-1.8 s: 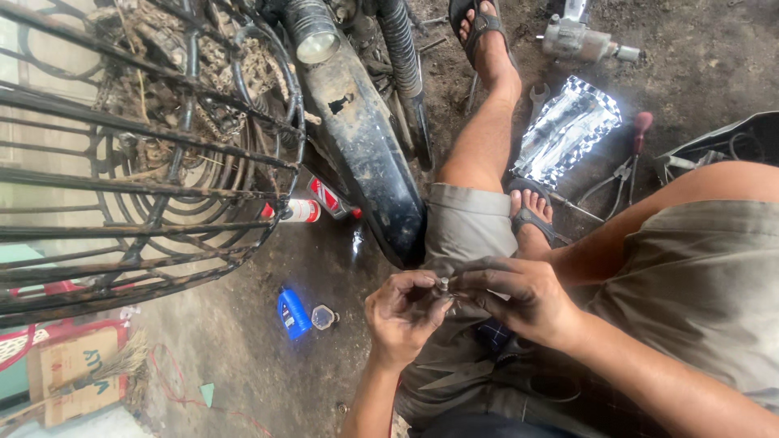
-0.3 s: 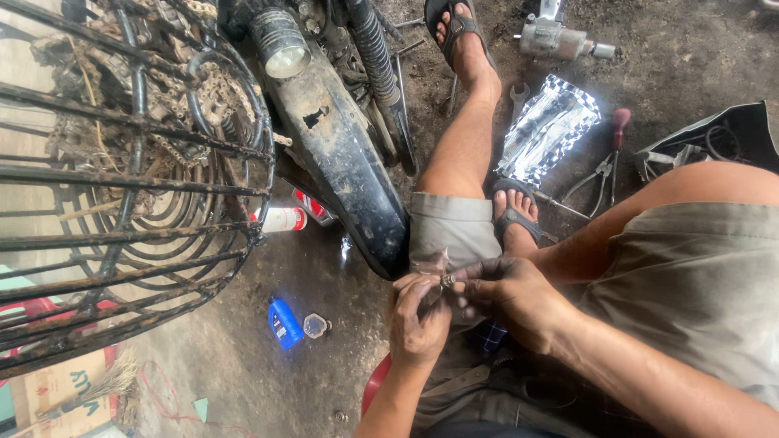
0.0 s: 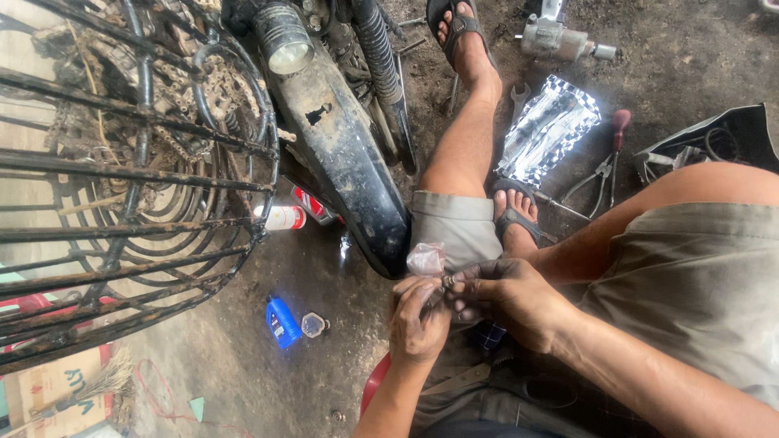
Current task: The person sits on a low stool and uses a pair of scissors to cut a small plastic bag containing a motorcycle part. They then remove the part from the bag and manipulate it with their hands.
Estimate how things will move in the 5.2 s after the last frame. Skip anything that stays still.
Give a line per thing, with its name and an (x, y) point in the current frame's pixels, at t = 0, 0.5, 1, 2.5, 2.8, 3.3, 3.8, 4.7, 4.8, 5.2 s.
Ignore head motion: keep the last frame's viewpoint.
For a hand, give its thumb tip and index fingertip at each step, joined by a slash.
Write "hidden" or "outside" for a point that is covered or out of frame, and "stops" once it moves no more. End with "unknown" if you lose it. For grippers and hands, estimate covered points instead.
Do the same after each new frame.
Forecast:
small clear plastic bag: (426, 259) (437, 270) (431, 276) (439, 273) (436, 266) (438, 265) (440, 259) (446, 267) (445, 266) (439, 260)
left hand: (450, 287)/(430, 285) (444, 303)/(443, 278) (439, 304)/(438, 292) (442, 292)/(441, 285) (433, 281)/(434, 280) (440, 287)/(443, 278) (441, 281)/(443, 275) (444, 285)/(444, 282) (445, 282)/(443, 283) (444, 275)/(436, 279)

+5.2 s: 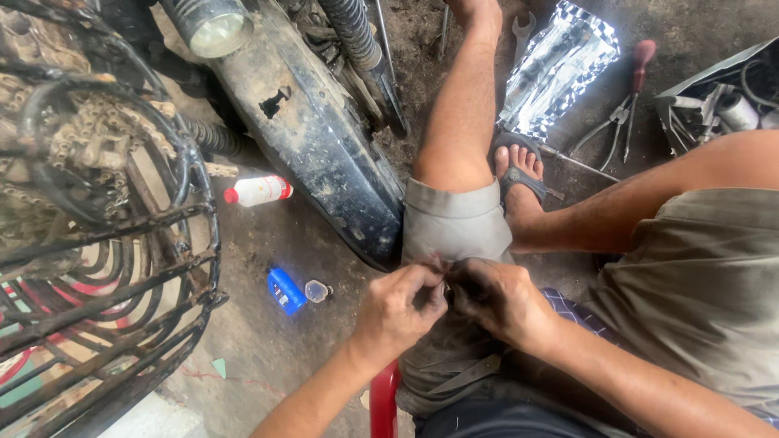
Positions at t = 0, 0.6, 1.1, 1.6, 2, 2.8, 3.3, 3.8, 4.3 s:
small metal part: (447, 287) (451, 289) (470, 361) outside (404, 433) (406, 414) (372, 337) (374, 383) (398, 392)
small clear plastic bag: (438, 264) (442, 268) (466, 379) outside outside (408, 431) (363, 349) (361, 384) (393, 399)
left hand: (445, 284)/(437, 290) (442, 289)/(439, 290) (481, 387)/(467, 384) outside outside/(374, 426) (359, 436)/(375, 412) (314, 310)/(340, 303) (324, 349)/(348, 338) (360, 396)/(390, 339)
right hand: (453, 298)/(456, 289) (460, 293)/(456, 289) (468, 353)/(467, 348) (437, 426)/(441, 415) (429, 436)/(424, 424) (423, 425)/(416, 409) (484, 337)/(480, 328) (451, 428)/(443, 399) (422, 396)/(434, 404)

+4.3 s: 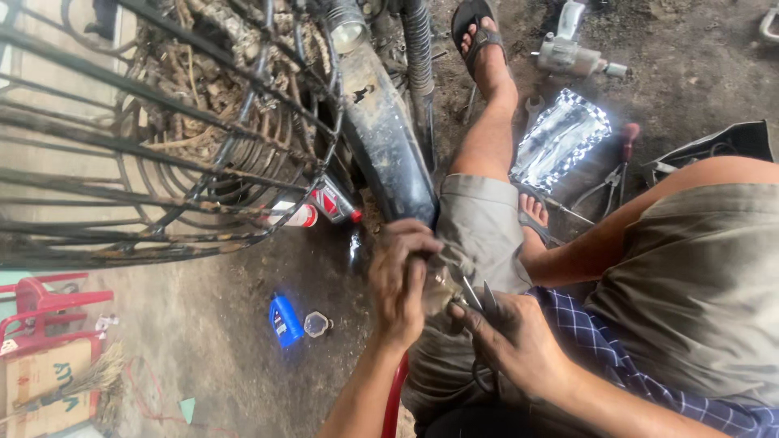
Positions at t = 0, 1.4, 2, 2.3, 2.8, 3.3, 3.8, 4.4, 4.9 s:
small metal part: (443, 280) (464, 272) (465, 281) (466, 289) (464, 307) (462, 292) (466, 262) (487, 242) (494, 240)
small clear plastic bag: (438, 286) (462, 272) (459, 293) (456, 298) (467, 314) (462, 298) (480, 266) (488, 239) (487, 239)
dark metal scissors: (483, 324) (498, 300) (512, 286) (515, 298) (515, 316) (516, 291) (557, 212) (539, 292) (542, 287)
left hand: (418, 264)/(436, 249) (485, 297)/(451, 268) (449, 300)/(435, 296) (469, 312)/(450, 280) (456, 332)/(446, 337) (451, 301)/(451, 280) (465, 264)/(459, 237) (480, 244)/(479, 226) (485, 237)/(485, 220)
right hand: (455, 311)/(462, 330) (472, 295)/(501, 317) (476, 297)/(484, 291) (487, 307)/(478, 296) (484, 316)/(478, 315) (488, 300)/(478, 299) (539, 218)/(523, 202) (493, 267)/(490, 276) (492, 264)/(489, 280)

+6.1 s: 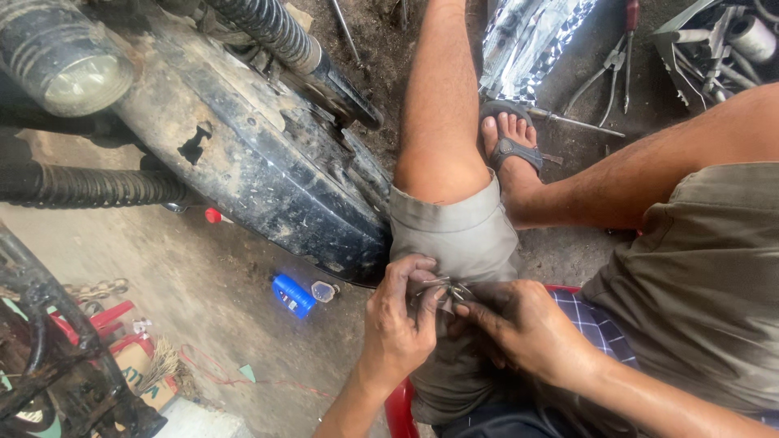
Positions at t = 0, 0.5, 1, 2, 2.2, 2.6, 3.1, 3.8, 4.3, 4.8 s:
small metal part: (450, 287) (454, 297) (453, 304) (453, 338) (454, 339) (449, 348) (458, 346) (456, 348) (459, 356) (461, 362)
small clear plastic bag: (441, 290) (443, 302) (458, 330) (460, 362) (467, 362) (464, 357) (470, 356) (467, 358) hidden hidden
dark metal scissors: (493, 322) (495, 331) (497, 332) (527, 380) (527, 378) (503, 366) (494, 360) (486, 353) (486, 361) (485, 368)
left hand: (437, 287)/(430, 265) (441, 293)/(438, 273) (443, 308)/(446, 294) (439, 349)/(440, 327) (448, 353)/(437, 347) (445, 361)/(436, 352) (458, 359)/(435, 358) (450, 357)/(439, 355) stops
right hand: (455, 305)/(463, 334) (455, 309)/(472, 339) (477, 315)/(476, 332) (476, 348)/(490, 347) (475, 342)/(492, 350) (476, 362)/(482, 376) (482, 358)/(485, 372) (478, 361)/(470, 352) (477, 368)/(476, 368) (479, 375)/(475, 373)

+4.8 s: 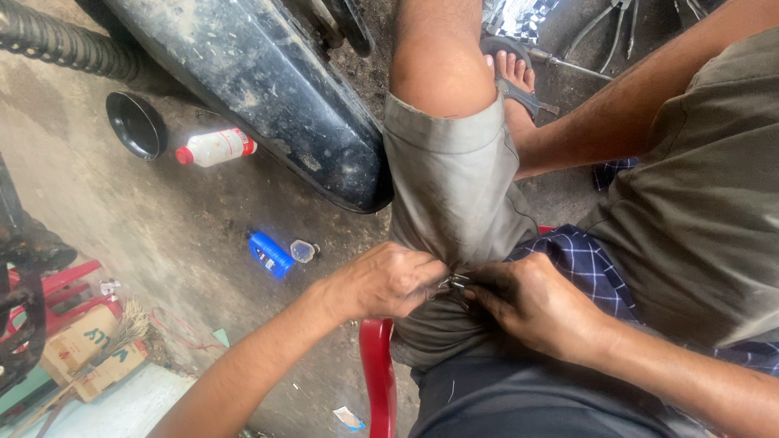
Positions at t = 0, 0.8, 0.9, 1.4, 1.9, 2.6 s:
dark metal scissors: (472, 286) (472, 291) (472, 292) (471, 297) (472, 302) (471, 295)
left hand: (435, 283)/(423, 280) (433, 285)/(448, 276) stops
right hand: (465, 291)/(462, 293) (461, 295)/(462, 295) (459, 296)/(463, 296) (460, 303)/(465, 309) (461, 307)/(463, 321) (461, 301)/(467, 316)

